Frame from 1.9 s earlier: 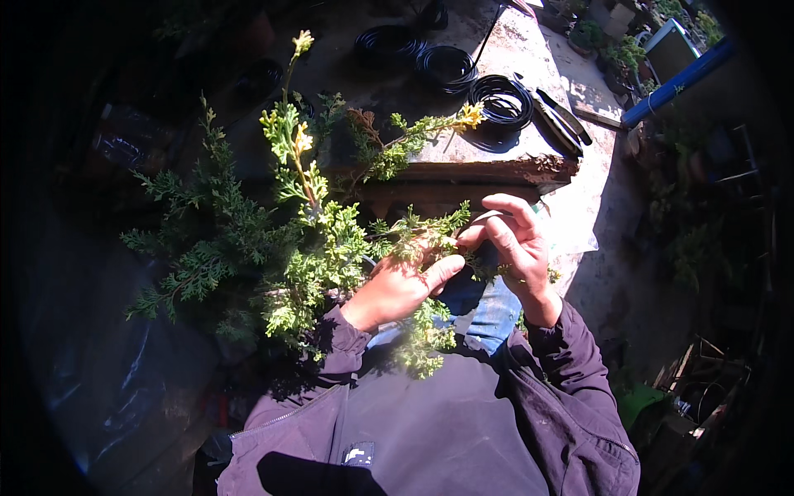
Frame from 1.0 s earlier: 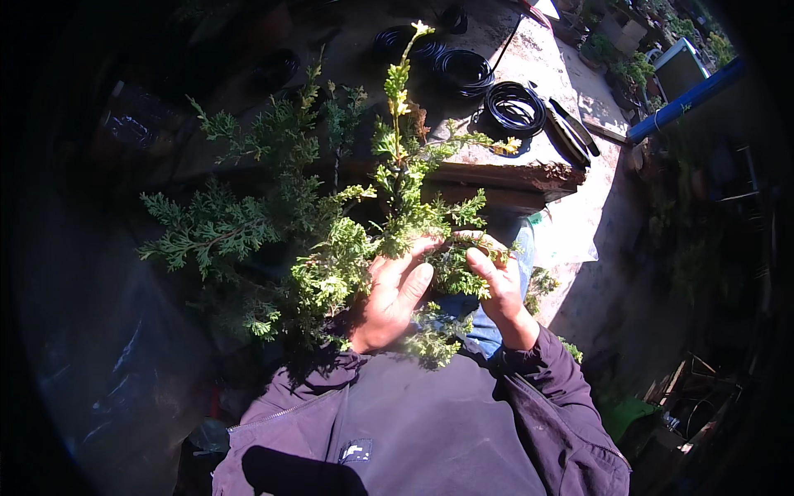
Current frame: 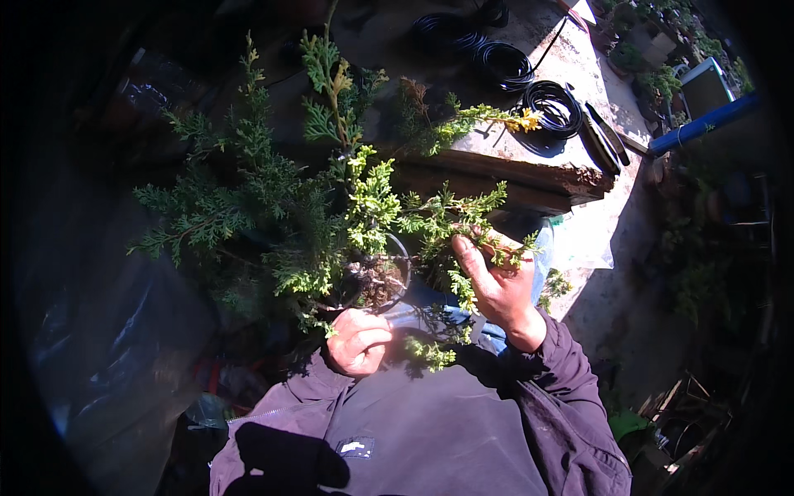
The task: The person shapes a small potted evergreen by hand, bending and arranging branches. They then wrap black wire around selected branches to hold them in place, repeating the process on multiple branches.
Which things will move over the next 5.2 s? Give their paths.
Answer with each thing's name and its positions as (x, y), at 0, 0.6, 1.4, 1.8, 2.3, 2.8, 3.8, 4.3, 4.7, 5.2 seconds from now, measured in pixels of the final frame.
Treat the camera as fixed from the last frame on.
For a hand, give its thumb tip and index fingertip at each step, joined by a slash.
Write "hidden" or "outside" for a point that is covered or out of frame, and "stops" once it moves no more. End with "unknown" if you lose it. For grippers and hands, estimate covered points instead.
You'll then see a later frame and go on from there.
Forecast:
small potted juniper: (360, 223) (371, 215) (434, 15) outside (426, 13) stops
left hand: (375, 334)/(383, 336) (363, 295)/(358, 282) (372, 104)/(379, 98) (370, 62)/(375, 46) outside outside (315, 172)/(336, 161) (361, 180)/(371, 175) (356, 190)/(373, 207) (348, 175)/(369, 194)
right hand: (461, 242)/(457, 238) (450, 245)/(449, 226) (623, 16)/outside (574, 21)/outside (547, 181)/(544, 156) (518, 263)/(517, 248) (514, 258)/(514, 248) stops

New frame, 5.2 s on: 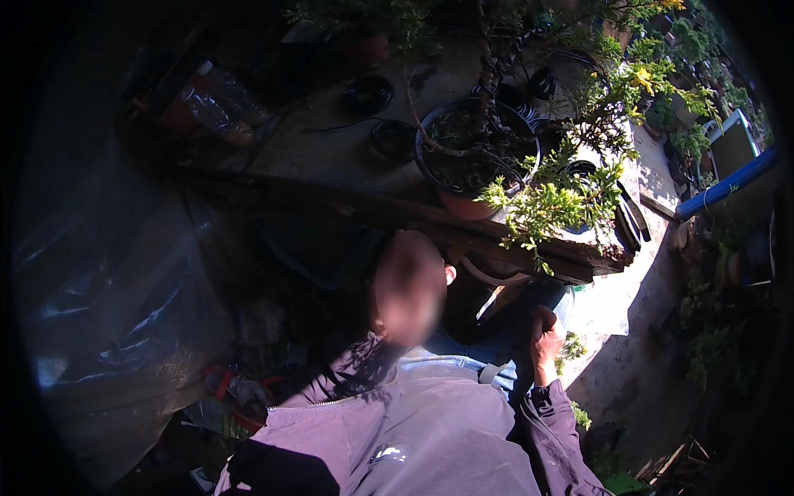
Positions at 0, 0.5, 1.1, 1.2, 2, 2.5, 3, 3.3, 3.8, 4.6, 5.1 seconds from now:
small potted juniper: (488, 97) (488, 97) (487, 78) (490, 86) (486, 91) (486, 96) (482, 89) (480, 97) (475, 80) (479, 95) (479, 95)
left hand: (401, 233)/(419, 254) (377, 245)/(397, 238) (487, 218)/(492, 187) (503, 216)/(512, 193) (524, 232)/(535, 211) (509, 242)/(533, 214) (458, 172)/(416, 132) (442, 161)/(416, 126) (432, 156)/(404, 120) (371, 180)/(356, 150) (393, 175)/(398, 158)

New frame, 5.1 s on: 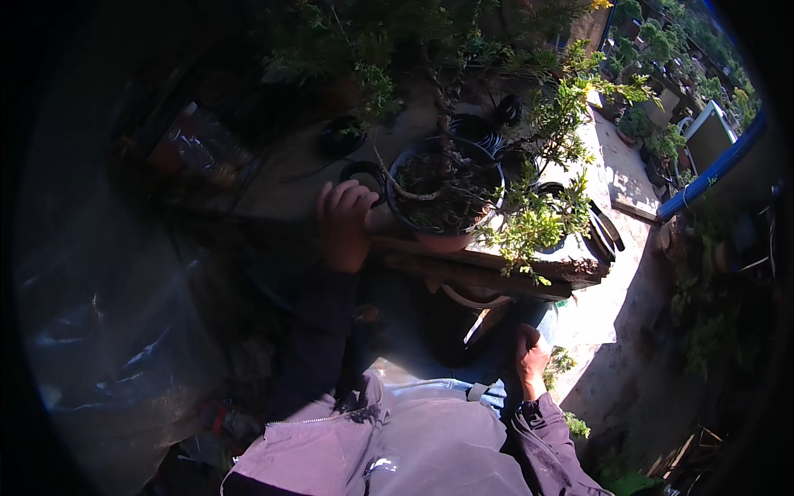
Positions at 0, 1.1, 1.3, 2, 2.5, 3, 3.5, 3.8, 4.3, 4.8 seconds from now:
small coil of black wire: (362, 181) (442, 374) (453, 361) (464, 377) (440, 371) (460, 390) (477, 351) (468, 370) (462, 372) (461, 371)
left hand: (369, 211)/(373, 195) (434, 376)/(440, 364) (424, 361)/(427, 324) (376, 298)/(398, 305) (458, 338)/(458, 296) (471, 385)/(462, 362) (450, 365)/(457, 318) (413, 316)/(440, 321) (359, 289)/(388, 280) (343, 276)/(354, 249)
right hand: (523, 335)/(523, 327) (464, 347)/(450, 338) (467, 344)/(451, 336) (452, 363)/(443, 354) (464, 349)/(454, 339) (483, 352)/(471, 341) (499, 351)/(493, 338) (468, 370)/(459, 358) (457, 366)/(444, 353) (459, 366)/(448, 348)

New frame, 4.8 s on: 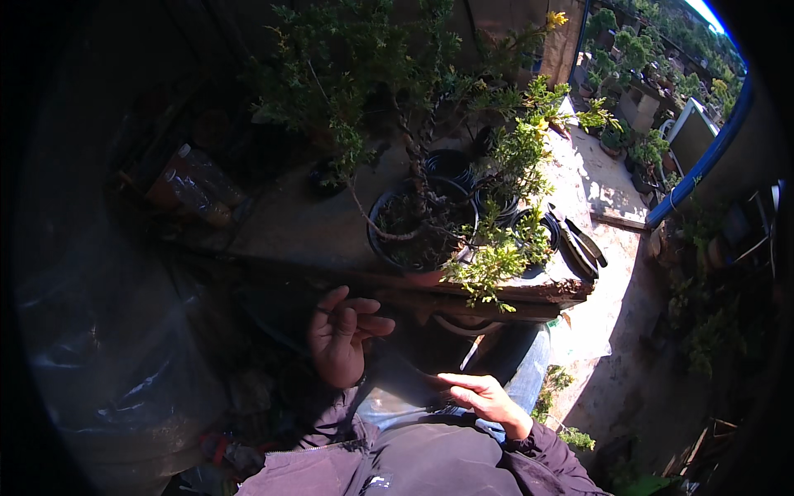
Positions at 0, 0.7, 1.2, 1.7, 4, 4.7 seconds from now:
small potted juniper: (418, 167) (418, 167) (435, 162) (437, 173) (425, 188) (404, 199)
small coil of black wire: (452, 397) (456, 398) (506, 375) (515, 375) (530, 380) (526, 380)
left hand: (332, 313)/(342, 287) (290, 288)/(316, 258) (387, 221)/(373, 189) (404, 243)/(384, 221) (438, 264)/(419, 212) (397, 215)/(380, 180)
right hand: (452, 393)/(440, 376) (464, 396)/(456, 385) (518, 385)/(515, 369) (524, 377)/(521, 359) (540, 383)/(541, 368) (533, 382)/(533, 369)

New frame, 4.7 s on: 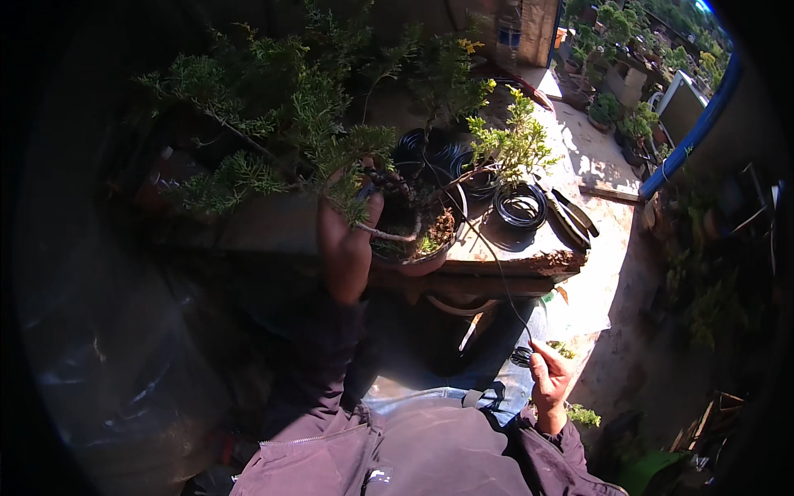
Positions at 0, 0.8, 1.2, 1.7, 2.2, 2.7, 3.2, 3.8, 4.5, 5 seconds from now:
small potted juniper: (385, 180) (375, 192) (362, 225) (360, 233) (361, 213) (372, 182) (373, 174) (383, 168) (383, 157) (400, 161)
small coil of black wire: (524, 357) (516, 357) (513, 359) (512, 361) (512, 360) (528, 360) (571, 360) (578, 362) (579, 360) (588, 357)
left hand: (374, 195)/(356, 161) (339, 186)/(337, 152) (361, 229)/(328, 182) (365, 238)/(330, 190) (368, 219)/(340, 173) (362, 196)/(357, 183) (373, 194)/(364, 171) (376, 180)/(370, 136) (397, 221)/(381, 186) (373, 189)/(385, 158)
right hand: (531, 359)/(531, 345) (524, 363)/(522, 349) (517, 368)/(516, 355) (515, 369)/(514, 356) (514, 369)/(513, 355) (537, 364)/(540, 346) (582, 366)/(582, 349) (587, 370)/(587, 354) (595, 357)/(594, 343) (598, 354)/(597, 338)

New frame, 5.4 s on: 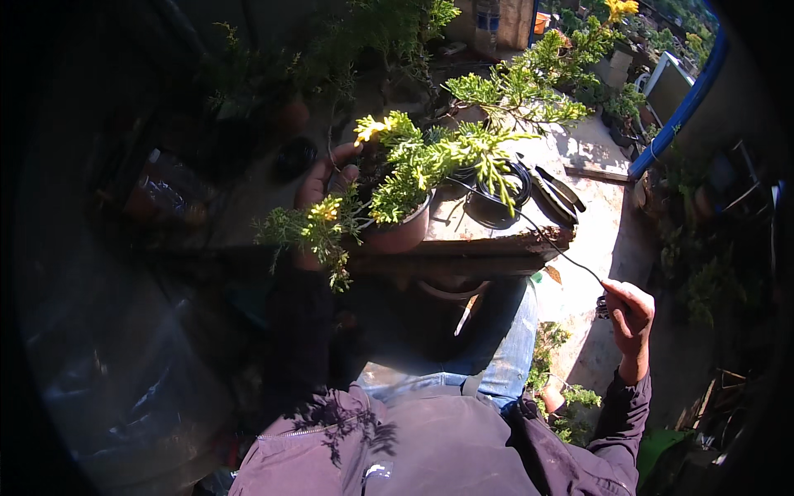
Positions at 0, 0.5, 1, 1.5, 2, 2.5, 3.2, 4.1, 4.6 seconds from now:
small potted juniper: (387, 149) (383, 155) (378, 149) (379, 151) (386, 152) (386, 149) (382, 150) (377, 155) (364, 154)
small coil of black wire: (605, 306) (646, 262) (664, 276) (670, 284) (675, 293) (681, 301) (666, 276) (578, 259) (566, 246)
left hand: (353, 175)/(352, 151) (343, 154)/(355, 145) (310, 162)/(325, 149) (323, 159)/(338, 145) (342, 148)/(358, 134) (342, 151)/(356, 135) (341, 145)/(351, 126) (334, 173)/(331, 150) (307, 198)/(306, 177)
right hand: (612, 305)/(607, 285) (643, 231)/(634, 221) (663, 248)/(657, 237) (670, 285)/(666, 268) (662, 312)/(656, 293) (689, 272)/(686, 255) (671, 245)/(666, 233) (579, 215)/(567, 203) (554, 196)/(538, 183)

